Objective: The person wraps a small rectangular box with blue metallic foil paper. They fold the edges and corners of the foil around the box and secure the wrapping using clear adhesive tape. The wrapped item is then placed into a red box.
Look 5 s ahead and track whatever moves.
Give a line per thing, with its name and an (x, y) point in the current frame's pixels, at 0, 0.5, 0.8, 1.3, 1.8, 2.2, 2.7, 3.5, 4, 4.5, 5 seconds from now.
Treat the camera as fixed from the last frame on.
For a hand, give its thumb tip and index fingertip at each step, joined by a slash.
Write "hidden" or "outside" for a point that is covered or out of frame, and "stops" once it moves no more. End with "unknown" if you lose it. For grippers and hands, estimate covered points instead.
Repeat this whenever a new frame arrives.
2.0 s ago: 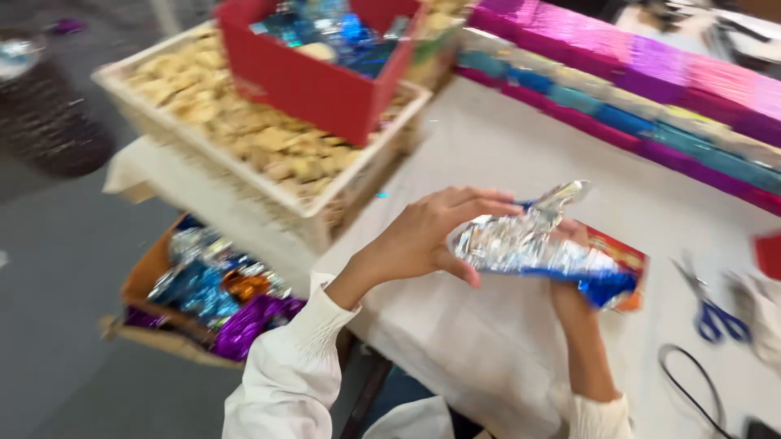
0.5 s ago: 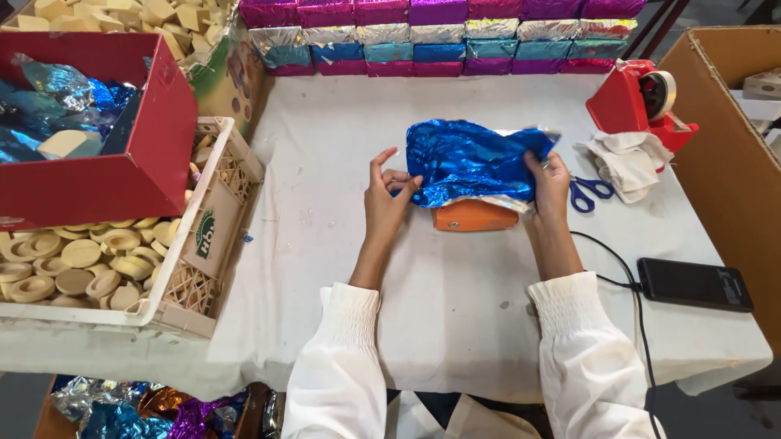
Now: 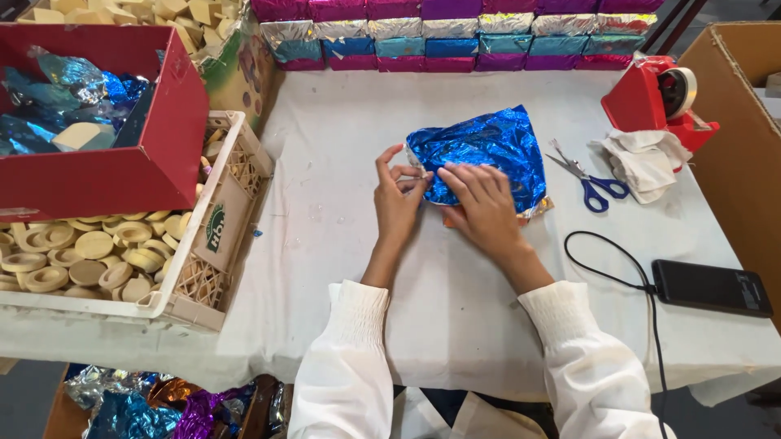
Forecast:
left hand: (425, 174)/(395, 146) (421, 172)/(402, 155) (438, 193)/(452, 175) (439, 194)/(444, 186) (434, 190)/(441, 188) (406, 165)/(406, 158) (405, 167)/(403, 159) (421, 171)/(417, 167) (439, 183)/(418, 147) (419, 180)/(426, 171) (429, 187)/(430, 178)
right hand: (443, 207)/(450, 171) (453, 201)/(445, 192) (461, 199)/(453, 191) (466, 196)/(454, 184) (478, 191)/(470, 187) (498, 182)/(494, 166) (504, 181)/(500, 161) (432, 210)/(443, 168) (472, 176)/(476, 168) (483, 168)/(478, 165) (511, 158)/(505, 162)

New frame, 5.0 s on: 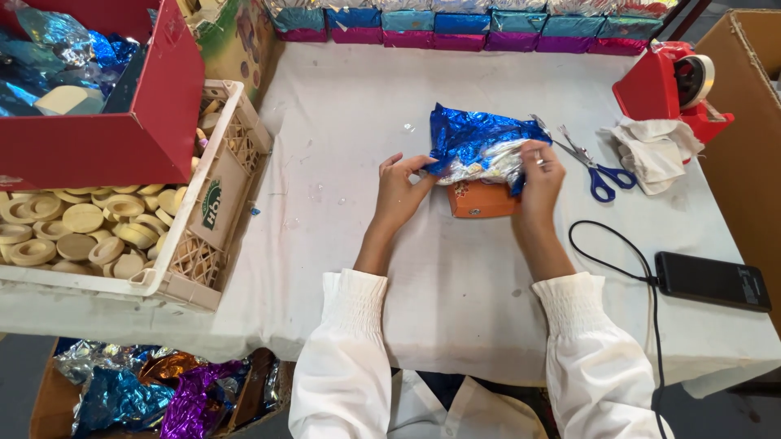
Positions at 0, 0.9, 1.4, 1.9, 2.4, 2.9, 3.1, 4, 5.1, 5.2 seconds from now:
blue and silver foil sheet: (483, 146) (486, 147) (487, 141) (481, 135) (486, 136) (487, 137) (487, 136) (491, 134) (433, 127) (446, 138)
left hand: (438, 172)/(438, 164) (459, 195)/(449, 173) (461, 194)/(441, 181) (447, 196)/(437, 188) (427, 183)/(424, 173) (406, 167)/(397, 154) (412, 172)/(407, 159) (430, 166)/(417, 160) (435, 174)/(438, 160) (457, 192)/(461, 180)
right hand: (524, 146)/(517, 150) (468, 198)/(468, 173) (470, 181)/(485, 183) (484, 200)/(474, 172) (479, 205)/(469, 169) (480, 210)/(466, 175) (481, 210)/(466, 177) (481, 208)/(467, 177) (476, 199)/(492, 143) (466, 209)/(479, 151)

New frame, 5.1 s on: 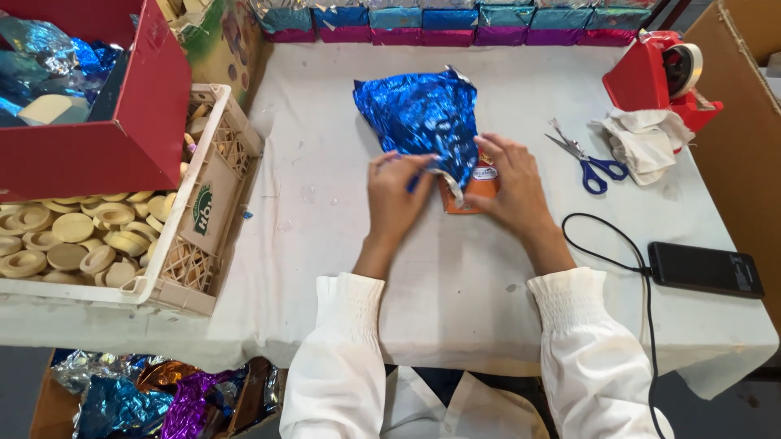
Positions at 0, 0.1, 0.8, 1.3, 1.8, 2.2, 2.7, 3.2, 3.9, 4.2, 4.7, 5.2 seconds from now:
blue and silver foil sheet: (421, 122) (435, 133) (499, 151) (472, 120) (449, 144) (461, 168) (471, 157) (466, 150) (462, 149) (461, 160) (459, 166) (464, 167)
small orange and white box: (476, 183) (476, 183) (476, 183) (476, 183) (476, 183) (494, 182) (509, 180) (520, 180) (581, 141) (572, 128) (503, 163) (493, 161)
left hand: (425, 169)/(427, 155) (448, 186)/(452, 175) (464, 195)/(423, 142) (419, 158)/(423, 155) (399, 160)/(421, 146) (413, 159)/(421, 157) (447, 186)/(446, 152) (462, 206)/(459, 166) (458, 206)/(433, 161) (467, 220)/(451, 178) (471, 217)/(442, 194) (463, 197)/(444, 187)
right hand: (467, 193)/(480, 135) (458, 203)/(468, 144) (556, 137)/(531, 128) (574, 151)/(528, 114) (490, 160)/(502, 118) (494, 166)/(507, 128) (525, 147)/(532, 134) (507, 162)/(510, 154) (572, 138)/(610, 127) (530, 152)/(550, 135) (504, 153)/(504, 134) (515, 160)/(519, 140)

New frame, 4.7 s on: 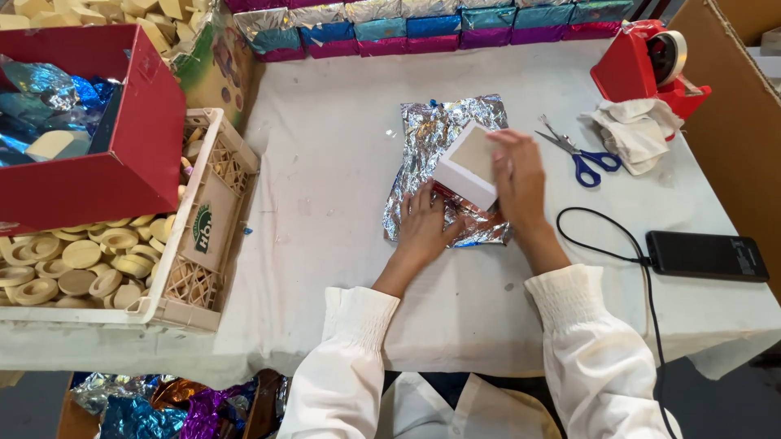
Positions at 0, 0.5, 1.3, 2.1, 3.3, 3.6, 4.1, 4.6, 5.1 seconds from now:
blue and silver foil sheet: (445, 171) (448, 171) (466, 199) stops
small orange and white box: (473, 166) (476, 164) (463, 165) (468, 168) (473, 173) (474, 186) (476, 194) (470, 180) (470, 177)
left hand: (469, 219)/(439, 199) (459, 200)/(441, 192) (447, 209)/(422, 163) (437, 180)/(420, 156) (448, 196)/(437, 171) (450, 196)/(431, 163) (454, 201)/(437, 170) (447, 218)/(442, 165) (447, 215)/(442, 176)
right hand: (493, 155)/(492, 136) (508, 160)/(511, 141) (497, 158)/(500, 134) (491, 155)/(500, 139) (508, 161)/(512, 154) (511, 165)/(512, 156) (491, 168)/(512, 165) (503, 162)/(512, 158) (504, 160)/(509, 151)

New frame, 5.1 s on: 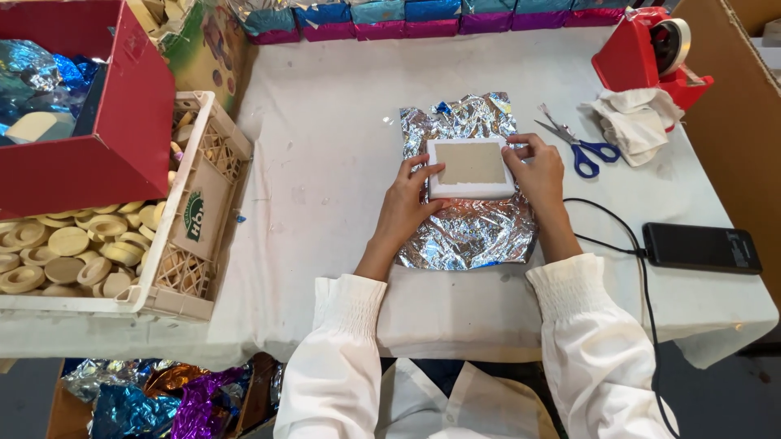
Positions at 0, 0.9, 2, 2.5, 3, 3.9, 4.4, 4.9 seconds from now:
blue and silver foil sheet: (466, 195) (471, 197) (477, 208) (475, 209) (474, 197) (475, 218) (482, 213) (474, 215)
small orange and white box: (471, 167) (474, 168) (476, 184) (476, 184) (476, 184) (473, 195) (471, 194) (464, 196)
left hand: (446, 206)/(441, 165) (426, 167)/(395, 138) (436, 146)/(420, 121) (436, 141)/(428, 119) (438, 136)/(432, 109) (452, 161)/(436, 139) (457, 169)/(448, 166) (449, 184)/(448, 158)
right hand: (505, 149)/(511, 141) (502, 153)/(520, 120) (501, 153)/(503, 144) (501, 153)/(507, 141) (515, 147)/(522, 137) (482, 177)/(479, 169) (473, 191)/(477, 175) (472, 196)/(461, 148)

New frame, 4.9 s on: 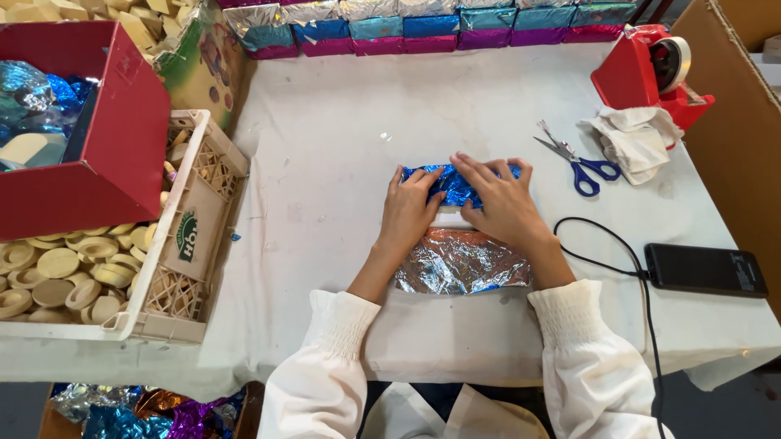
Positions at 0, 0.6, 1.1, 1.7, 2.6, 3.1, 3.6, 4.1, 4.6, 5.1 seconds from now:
left hand: (443, 193)/(442, 168) (430, 197)/(428, 183) (433, 189)/(419, 177) (405, 197)/(412, 185) (455, 215)/(442, 186) (455, 212)/(446, 181) (451, 205)/(445, 193) (460, 231)/(453, 185) (452, 231)/(454, 200) (451, 228)/(449, 196)
right hand: (466, 206)/(455, 158) (462, 205)/(448, 182) (462, 205)/(450, 186) (462, 204)/(450, 184) (466, 201)/(456, 187) (461, 200)/(455, 172) (466, 193)/(451, 178) (470, 194)/(451, 170) (509, 141)/(509, 120) (694, 72)/(704, 74)

